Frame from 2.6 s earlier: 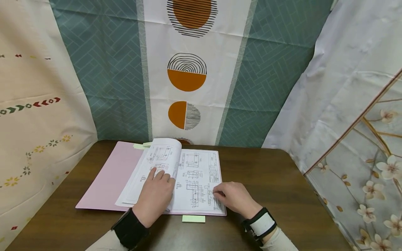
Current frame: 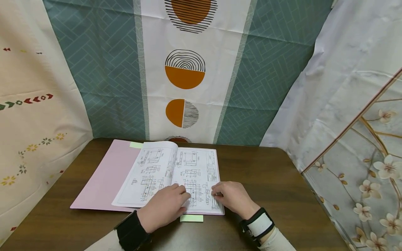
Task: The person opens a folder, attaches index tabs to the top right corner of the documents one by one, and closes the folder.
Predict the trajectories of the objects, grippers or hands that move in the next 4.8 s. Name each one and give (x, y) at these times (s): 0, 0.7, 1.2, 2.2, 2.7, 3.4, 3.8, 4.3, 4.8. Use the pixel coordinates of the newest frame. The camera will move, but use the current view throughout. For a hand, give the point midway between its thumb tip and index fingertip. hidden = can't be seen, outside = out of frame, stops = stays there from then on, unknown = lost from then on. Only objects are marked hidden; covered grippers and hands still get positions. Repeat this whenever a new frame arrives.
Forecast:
green index tab pad: (192, 218) (192, 218) (193, 218) (196, 204) (195, 184) stops
left hand: (184, 205) (186, 223) (185, 222) (188, 206) (186, 186) (190, 188) stops
right hand: (212, 197) (212, 197) (212, 197) (211, 195) (206, 186) (198, 190) (198, 190) (198, 187) (198, 185)

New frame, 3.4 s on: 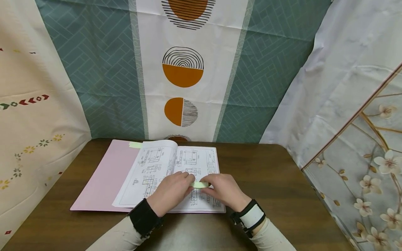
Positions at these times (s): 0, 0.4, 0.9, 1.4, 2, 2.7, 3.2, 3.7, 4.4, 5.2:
green index tab pad: (199, 185) (199, 185) (198, 184) (197, 185) (197, 188) (198, 190) (196, 191) (195, 197) (198, 216) (197, 219)
single green index tab: hidden hidden hidden hidden (201, 185) (203, 185) (202, 179) stops
left hand: (191, 187) (192, 189) (192, 188) (193, 188) (194, 190) (194, 192) (191, 193) (189, 199) (193, 217) (192, 215)
right hand: (199, 189) (199, 189) (199, 187) (199, 184) (199, 187) (200, 186) (204, 181) stops

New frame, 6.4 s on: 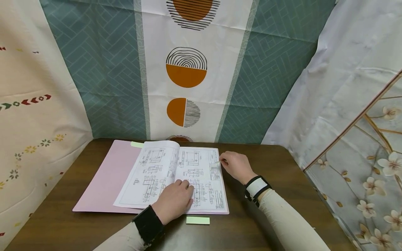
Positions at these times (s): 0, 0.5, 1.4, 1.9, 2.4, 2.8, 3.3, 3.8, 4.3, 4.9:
single green index tab: (217, 161) (216, 155) stops
left hand: (190, 196) (190, 197) (190, 196) (190, 196) (190, 196) (191, 196) (208, 170) (215, 164) stops
right hand: (219, 162) (218, 153) (219, 153) (219, 155) stops

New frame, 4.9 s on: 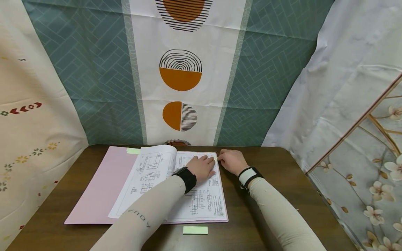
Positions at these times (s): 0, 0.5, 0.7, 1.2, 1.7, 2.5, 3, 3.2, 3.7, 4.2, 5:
technical drawing sheet: (203, 190) (203, 190) (203, 190) (203, 190) (203, 190) (203, 190) (203, 190) (203, 190) (203, 190) (203, 190) (198, 199)
left hand: (213, 167) (212, 165) (211, 165) (207, 172) (196, 191) (193, 215) (192, 216) (192, 217) (194, 215) (195, 214) (199, 212)
right hand: (218, 161) (217, 161) (217, 161) (218, 163) (219, 176) (219, 196) (220, 204) (220, 207) (221, 212) stops

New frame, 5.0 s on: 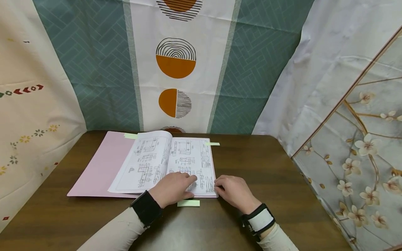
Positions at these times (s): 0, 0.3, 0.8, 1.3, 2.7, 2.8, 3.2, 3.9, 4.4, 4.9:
single green index tab: (212, 144) (212, 144) (212, 144) (212, 144) (145, 117) (143, 118) (138, 122) hidden hidden hidden
technical drawing sheet: (191, 166) (191, 165) (191, 166) (192, 162) (159, 155) (159, 155) (155, 157) (147, 159) (145, 160) (143, 160)
left hand: (193, 189) (190, 189) (190, 187) (186, 181) (143, 178) (142, 178) (143, 177) (168, 169) stops

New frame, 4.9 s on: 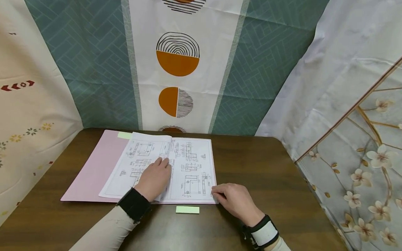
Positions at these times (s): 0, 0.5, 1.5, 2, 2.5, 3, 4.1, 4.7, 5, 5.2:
green index tab pad: (188, 210) (188, 210) (188, 210) (188, 210) (190, 210) (193, 199) (195, 176) stops
left hand: (165, 172) (169, 171) (183, 207) (183, 215) (183, 211) (184, 202) (186, 180) stops
right hand: (211, 195) (210, 194) (211, 195) (211, 194) (211, 195) (210, 195) (195, 180) stops

